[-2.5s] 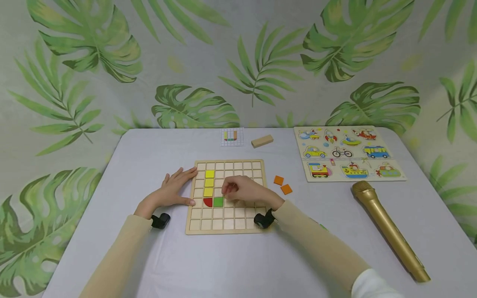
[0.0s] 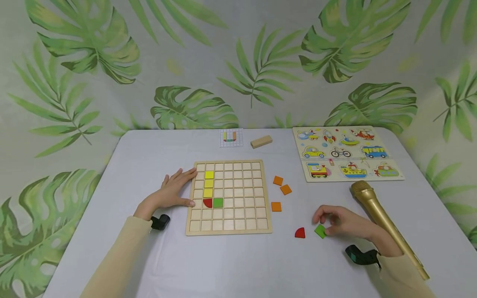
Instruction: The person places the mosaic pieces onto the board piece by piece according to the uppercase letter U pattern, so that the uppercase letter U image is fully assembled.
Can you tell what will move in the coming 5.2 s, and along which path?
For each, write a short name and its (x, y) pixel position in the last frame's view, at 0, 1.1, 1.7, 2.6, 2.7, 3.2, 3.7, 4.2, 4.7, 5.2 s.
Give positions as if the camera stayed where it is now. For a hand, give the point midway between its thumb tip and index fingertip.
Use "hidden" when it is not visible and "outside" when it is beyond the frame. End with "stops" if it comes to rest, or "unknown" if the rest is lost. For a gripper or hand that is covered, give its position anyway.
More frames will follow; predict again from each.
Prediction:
green square tile: (320, 231) (318, 226) (299, 212) (243, 200) (238, 201) (228, 202) stops
right hand: (320, 226) (319, 225) (301, 209) (246, 196) (241, 197) (232, 199) (234, 197) (251, 191) (276, 193) (294, 199)

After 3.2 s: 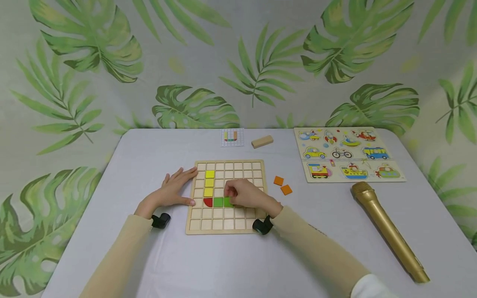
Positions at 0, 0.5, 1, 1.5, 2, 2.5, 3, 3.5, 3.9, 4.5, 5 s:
red quarter-circle tile: (300, 234) (300, 234) (300, 234) (300, 234) (300, 234) (300, 234) (300, 234) (300, 234) (289, 217) (266, 203) (245, 201)
right hand: (233, 198) (234, 196) (251, 191) (277, 193) (294, 199) (299, 219) (301, 231) (300, 231) (289, 216) (268, 200) (250, 198)

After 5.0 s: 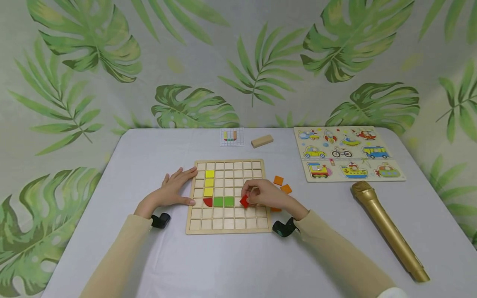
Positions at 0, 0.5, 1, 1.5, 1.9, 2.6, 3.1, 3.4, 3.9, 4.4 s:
orange square tile: (276, 209) (276, 209) (276, 209) (276, 209) (276, 209) (276, 207) (277, 207) (276, 204) (259, 193) (242, 190)
right hand: (250, 198) (243, 198) (242, 198) (259, 190) (276, 189) (279, 203) (279, 206) (278, 203) (260, 191) (244, 187)

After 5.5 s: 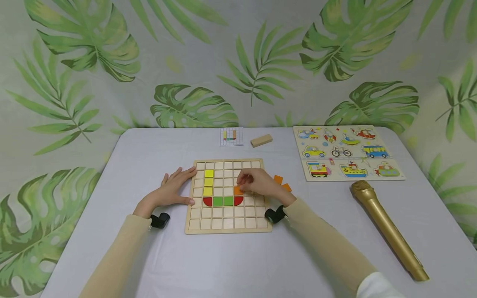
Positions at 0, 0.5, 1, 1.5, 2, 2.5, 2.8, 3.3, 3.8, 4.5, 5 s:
orange square tile: (286, 188) (286, 188) (286, 188) (286, 188) (285, 189) (286, 190) (278, 188) (256, 180) (239, 181) stops
right hand: (243, 186) (268, 178) (290, 177) (289, 182) (289, 187) (287, 188) (281, 184) (258, 177) (241, 178) (241, 177) (262, 168)

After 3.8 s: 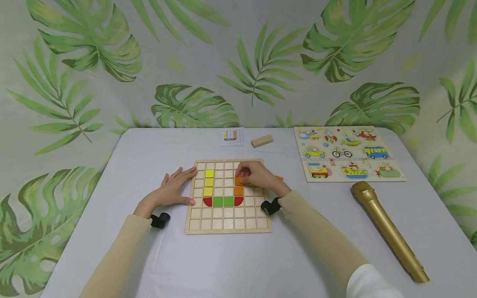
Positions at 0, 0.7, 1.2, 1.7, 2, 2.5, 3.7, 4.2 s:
orange square tile: (280, 179) (280, 179) (280, 179) (280, 179) (280, 179) (278, 180) (252, 172) (238, 173)
right hand: (241, 178) (242, 177) (262, 169) (282, 170) (283, 174) (280, 180) (254, 169) (241, 169)

